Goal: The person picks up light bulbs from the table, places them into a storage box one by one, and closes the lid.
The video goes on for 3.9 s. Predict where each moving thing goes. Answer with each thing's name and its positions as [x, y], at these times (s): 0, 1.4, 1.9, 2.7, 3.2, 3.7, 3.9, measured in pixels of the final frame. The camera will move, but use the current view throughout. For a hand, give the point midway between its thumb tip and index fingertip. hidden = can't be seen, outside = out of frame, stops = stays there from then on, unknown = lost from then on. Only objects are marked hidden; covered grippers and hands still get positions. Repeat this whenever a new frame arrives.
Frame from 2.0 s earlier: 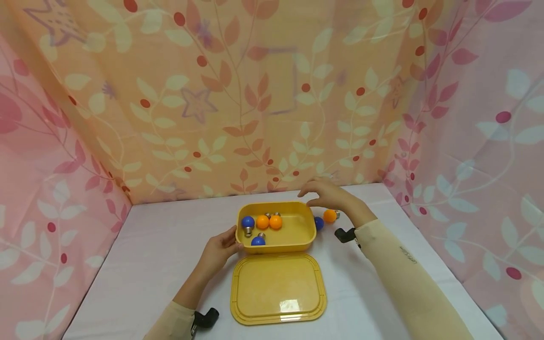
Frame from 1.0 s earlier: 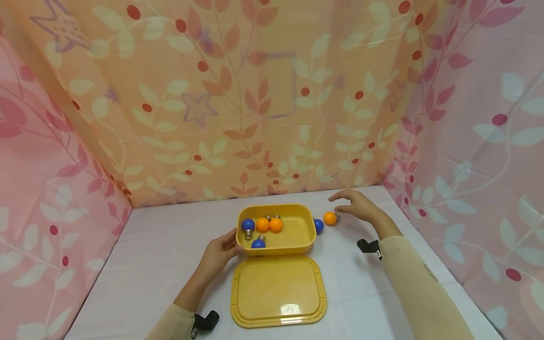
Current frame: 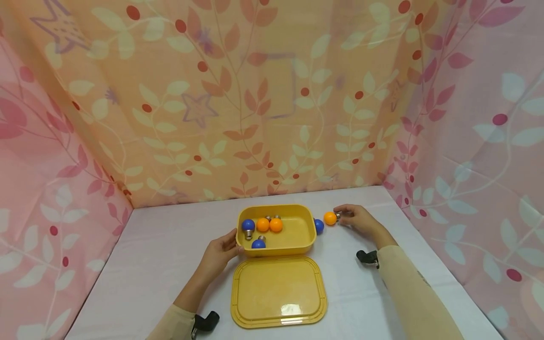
orange light bulb: [331, 218] [331, 216] [332, 209] [326, 198] [319, 194] [308, 194] [301, 196]
right hand: [336, 217] [337, 216] [337, 209] [332, 198] [325, 194] [314, 193] [307, 194]

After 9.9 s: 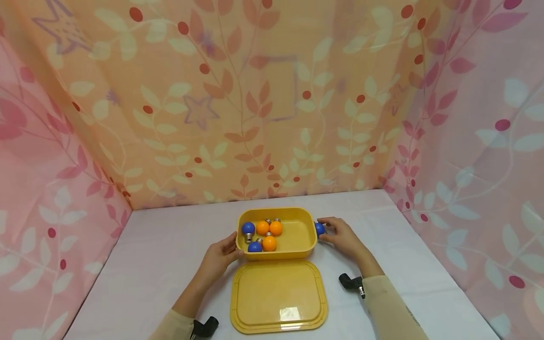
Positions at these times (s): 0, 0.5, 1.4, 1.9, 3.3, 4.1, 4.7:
blue light bulb: [320, 229] [320, 228] [320, 225] [325, 216] [301, 216] [295, 223] [299, 223]
right hand: [318, 230] [316, 230] [320, 226] [325, 217] [300, 217] [294, 224] [297, 220]

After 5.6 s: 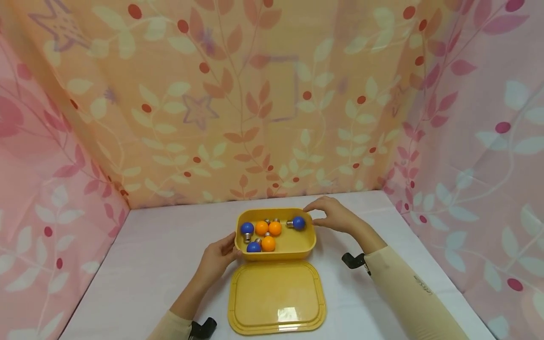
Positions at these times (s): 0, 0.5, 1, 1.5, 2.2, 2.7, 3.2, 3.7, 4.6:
yellow plastic lid: [277, 297] [277, 297] [277, 297] [277, 297] [277, 297] [277, 297] [278, 296] [278, 287] [276, 271]
left hand: [237, 242] [236, 245] [230, 255] [232, 277] [228, 297] [230, 299] [231, 296] [229, 286] [224, 266]
right hand: [307, 219] [316, 226] [322, 243] [322, 262] [321, 282] [317, 289] [319, 286] [322, 278] [321, 265]

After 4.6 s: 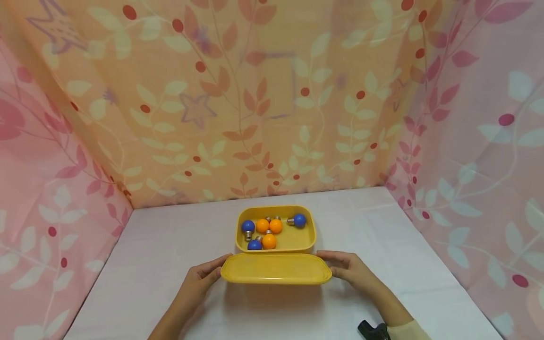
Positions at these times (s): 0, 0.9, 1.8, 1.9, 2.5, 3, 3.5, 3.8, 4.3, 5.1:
yellow plastic lid: [276, 268] [276, 245] [275, 224] [276, 222] [277, 225] [277, 228] stops
left hand: [225, 264] [230, 250] [228, 232] [228, 231] [229, 236] [230, 238] [232, 236] stops
right hand: [322, 262] [322, 251] [323, 224] [323, 222] [324, 230] [321, 232] [320, 231] [316, 229] stops

